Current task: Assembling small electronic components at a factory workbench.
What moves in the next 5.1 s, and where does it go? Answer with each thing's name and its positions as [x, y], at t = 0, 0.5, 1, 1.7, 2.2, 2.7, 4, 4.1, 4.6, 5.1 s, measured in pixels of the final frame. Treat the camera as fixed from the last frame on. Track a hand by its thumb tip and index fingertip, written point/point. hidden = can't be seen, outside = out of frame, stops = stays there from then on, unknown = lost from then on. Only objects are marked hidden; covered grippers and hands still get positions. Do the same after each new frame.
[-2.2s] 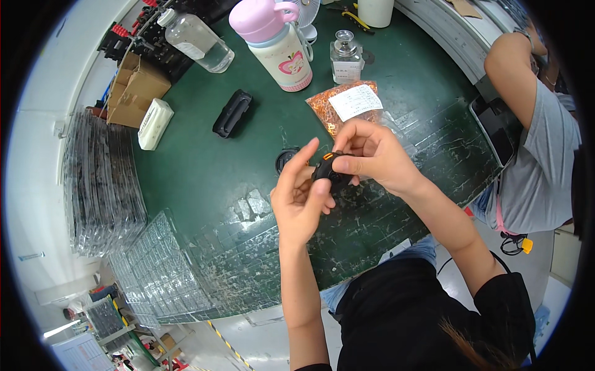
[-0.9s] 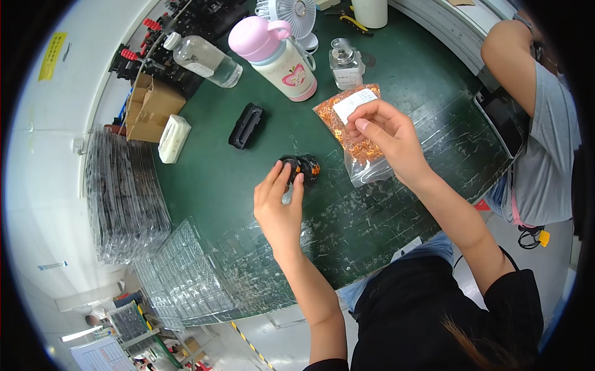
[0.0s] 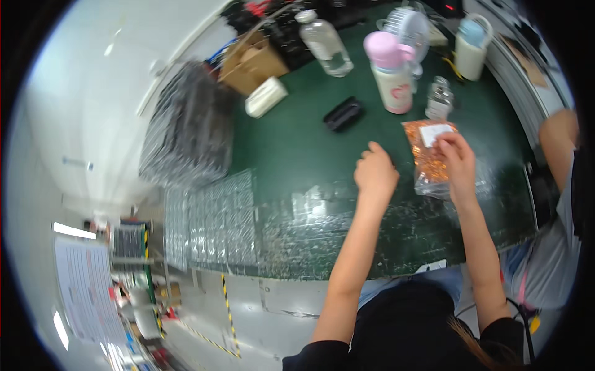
black round watch case: [345, 170] [304, 173] [270, 176] [240, 185] [244, 210] [241, 232] [247, 235] stops
left hand: [392, 170]/[374, 149] [400, 177]/[394, 161] [280, 184]/[268, 169] [241, 196]/[242, 177] [246, 221]/[246, 198] [248, 242]/[245, 220] [246, 227]/[244, 225] [244, 227]/[242, 224] [238, 244]/[233, 242] [257, 257]/[244, 250]

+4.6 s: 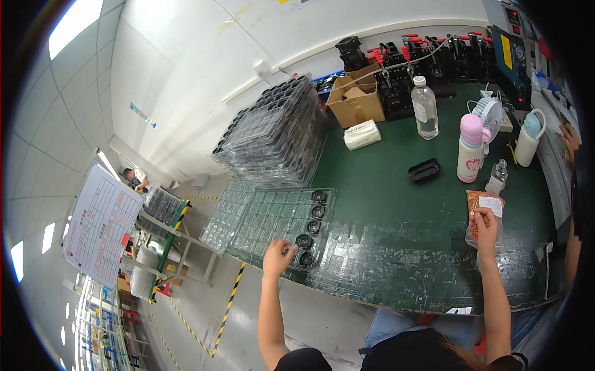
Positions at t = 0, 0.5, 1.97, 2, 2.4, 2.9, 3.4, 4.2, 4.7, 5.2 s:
left hand: [293, 249]/[288, 245] [305, 266]/[295, 256] [378, 254]/[377, 235] [399, 262]/[402, 244] [488, 342]/[504, 290] [503, 290]/[501, 274] [498, 304]/[499, 279] [494, 304]/[497, 285] [474, 281]/[486, 288] [452, 229]/[457, 233]
right hand: [477, 213]/[475, 211] [468, 220]/[467, 217] [529, 249]/[527, 249] [532, 242]/[530, 241] [531, 222]/[530, 219] [534, 220]/[534, 219] [535, 221]/[533, 217] [519, 231]/[518, 229] [502, 231]/[502, 230] [482, 258]/[484, 244]

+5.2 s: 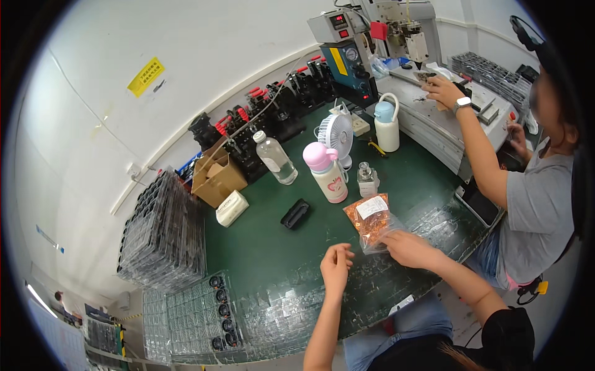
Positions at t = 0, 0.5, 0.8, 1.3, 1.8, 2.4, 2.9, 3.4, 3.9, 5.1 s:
left hand: [342, 249]/[350, 249] [400, 288]/[412, 278] [412, 324]/[485, 341] [388, 320]/[460, 339] [417, 340]/[431, 345] [430, 363]/[464, 359] [434, 361]/[468, 358] [434, 365]/[472, 358] [437, 366]/[478, 355] outside
right hand: [390, 251]/[383, 240] [370, 241]/[363, 229] [372, 243]/[364, 235] stops

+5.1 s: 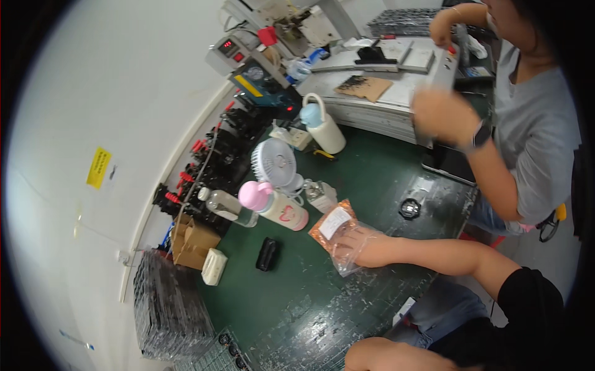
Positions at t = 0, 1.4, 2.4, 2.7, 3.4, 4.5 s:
black round watch case: [410, 209] [390, 207] [330, 279] stops
small orange button piece: hidden hidden [338, 267] [337, 270] [337, 275] [340, 281]
left hand: outside [376, 210]/[369, 207] [320, 271]/[326, 263] [319, 269]/[327, 265] [319, 269]/[326, 266] [316, 274]/[319, 270]
right hand: [349, 258]/[339, 252] [354, 258]/[351, 254] [336, 264]/[334, 264] [336, 268]/[333, 267] [337, 275]/[333, 271] [339, 282]/[338, 276]

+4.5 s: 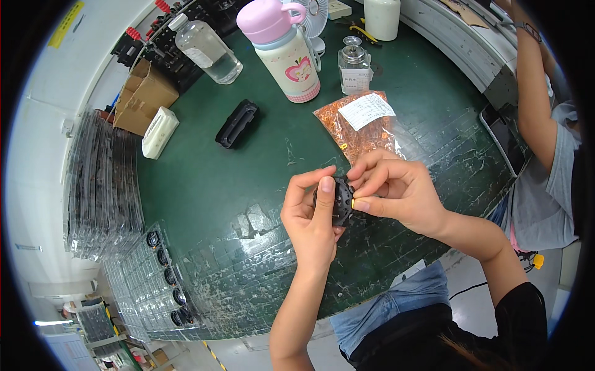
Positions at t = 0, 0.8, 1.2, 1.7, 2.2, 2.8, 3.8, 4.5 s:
black round watch case: [338, 201] [332, 207] [332, 203] [333, 206] [326, 210] [305, 188] hidden hidden
black round watch case: hidden hidden [473, 149] [473, 149] [473, 149] [460, 156] [324, 182] [330, 189]
small orange button piece: [353, 203] [354, 208] [354, 205] [328, 199] [317, 205] [321, 188] hidden hidden
left hand: [326, 179]/[329, 174] [325, 188]/[323, 180] [328, 182]/[326, 174] [329, 187]/[351, 201] [323, 188]/[346, 191] [305, 170]/[291, 155] [326, 176]/[317, 159] [329, 179]/[336, 165]
right hand: [362, 207]/[365, 197] [359, 210]/[358, 192] [358, 204]/[355, 182] [353, 194]/[358, 192] [348, 204]/[355, 201] [467, 173]/[470, 168] [393, 180]/[387, 175] [396, 189]/[391, 182]

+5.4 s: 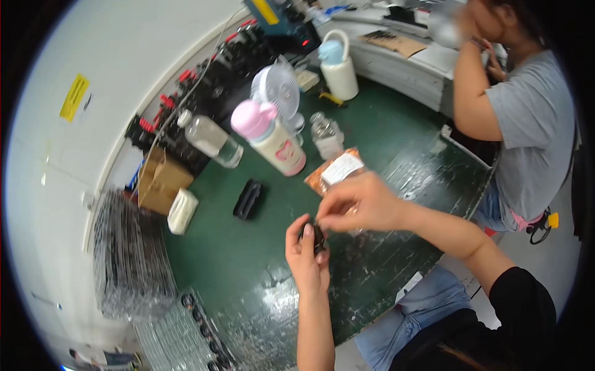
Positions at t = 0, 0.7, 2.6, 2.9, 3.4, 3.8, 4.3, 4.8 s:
small orange button piece: hidden [327, 229] [327, 241] [332, 243] [311, 240] [324, 245] [323, 236] hidden
left hand: [306, 227]/[304, 217] [312, 229]/[315, 221] [305, 233]/[303, 226] [312, 234]/[311, 226] [314, 233]/[321, 222] [316, 230]/[323, 221] [301, 227]/[303, 221] [300, 233]/[294, 235]
right hand: [331, 230]/[327, 222] [334, 227]/[328, 223] [331, 240]/[326, 234] [335, 241]/[326, 232] [328, 244]/[329, 230] [329, 245]/[327, 231] [331, 230]/[319, 219] [341, 198]/[331, 201]

